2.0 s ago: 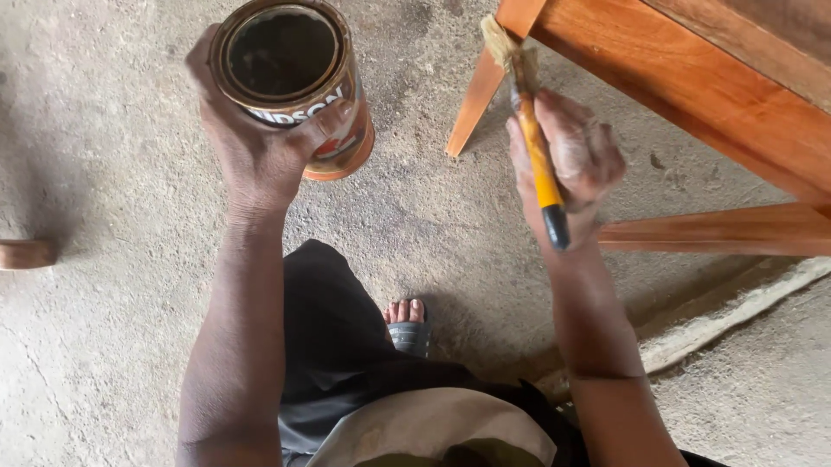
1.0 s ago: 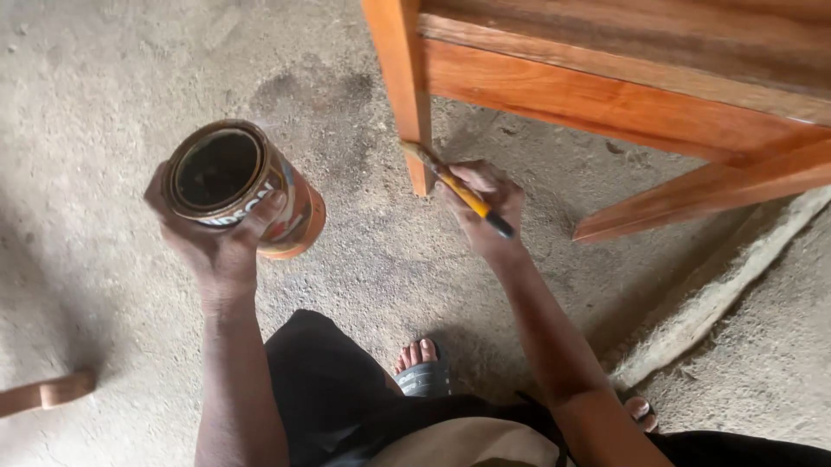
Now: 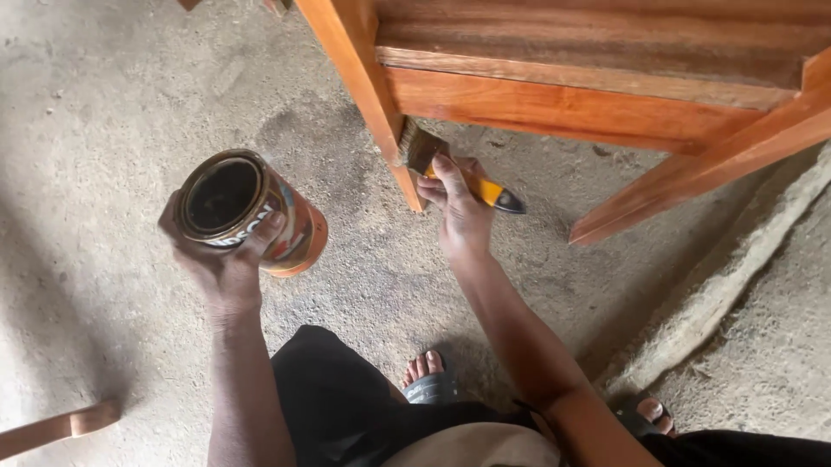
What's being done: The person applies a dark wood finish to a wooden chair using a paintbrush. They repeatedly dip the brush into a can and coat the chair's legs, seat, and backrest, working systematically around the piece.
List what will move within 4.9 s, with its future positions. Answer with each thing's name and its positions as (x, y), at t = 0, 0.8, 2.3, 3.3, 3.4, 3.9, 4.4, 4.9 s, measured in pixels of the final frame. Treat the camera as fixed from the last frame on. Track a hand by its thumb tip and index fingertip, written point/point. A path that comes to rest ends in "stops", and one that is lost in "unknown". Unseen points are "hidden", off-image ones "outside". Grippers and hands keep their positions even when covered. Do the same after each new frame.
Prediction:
orange can of wood finish: (252, 214) (234, 218) (253, 217) (262, 239) (258, 241) (265, 245) (272, 248) (278, 250)
yellow-handled paintbrush: (460, 174) (403, 212) (606, 262) (569, 268) (580, 266) (550, 223) (538, 229) (587, 173)
left hand: (275, 216)/(187, 192) (264, 221)/(172, 200) (287, 249)/(260, 211) (278, 263)/(272, 234) (280, 265)/(276, 237) unknown
right hand: (445, 158)/(445, 160) (392, 199)/(396, 195) (596, 236)/(608, 242) (570, 262)/(570, 257) (569, 254)/(575, 254) (552, 212)/(555, 198) (540, 225)/(546, 219) (601, 179)/(599, 181)

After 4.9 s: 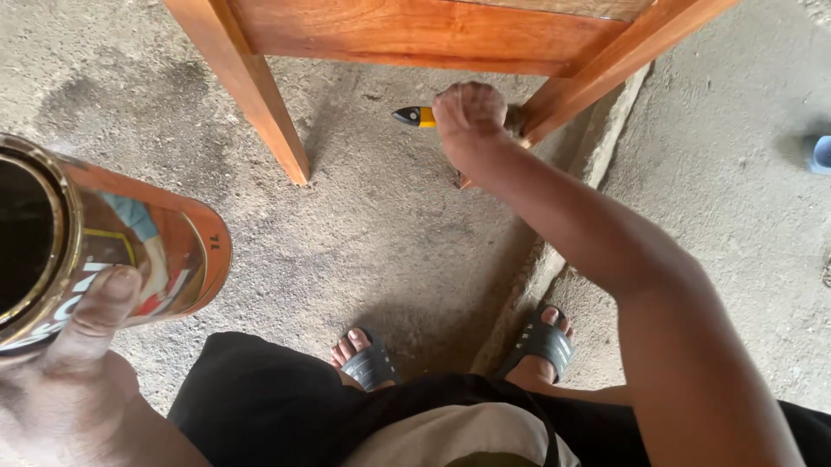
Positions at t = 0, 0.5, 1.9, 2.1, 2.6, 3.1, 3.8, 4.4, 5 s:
orange can of wood finish: (97, 246) (89, 255) (92, 289) (108, 266) (105, 248) (98, 249) (16, 237) (119, 229) (110, 202)
yellow-handled paintbrush: (457, 118) (437, 154) (521, 201) (462, 212) (415, 223) (466, 187) (511, 131) (487, 209) (479, 219)
left hand: (124, 311)/(111, 293) (114, 292)/(76, 273) (106, 304)/(27, 258) (105, 274)/(14, 226) (117, 244)/outside (103, 232)/outside (2, 221)/outside (119, 223)/outside (125, 236)/(61, 202)
right hand: (470, 123)/(469, 125) (437, 150)/(442, 144) (495, 202)/(493, 204) (463, 202)/(466, 203) (413, 211)/(413, 215) (466, 175)/(464, 176) (501, 126)/(496, 124) (483, 202)/(484, 204) (468, 207)/(468, 203)

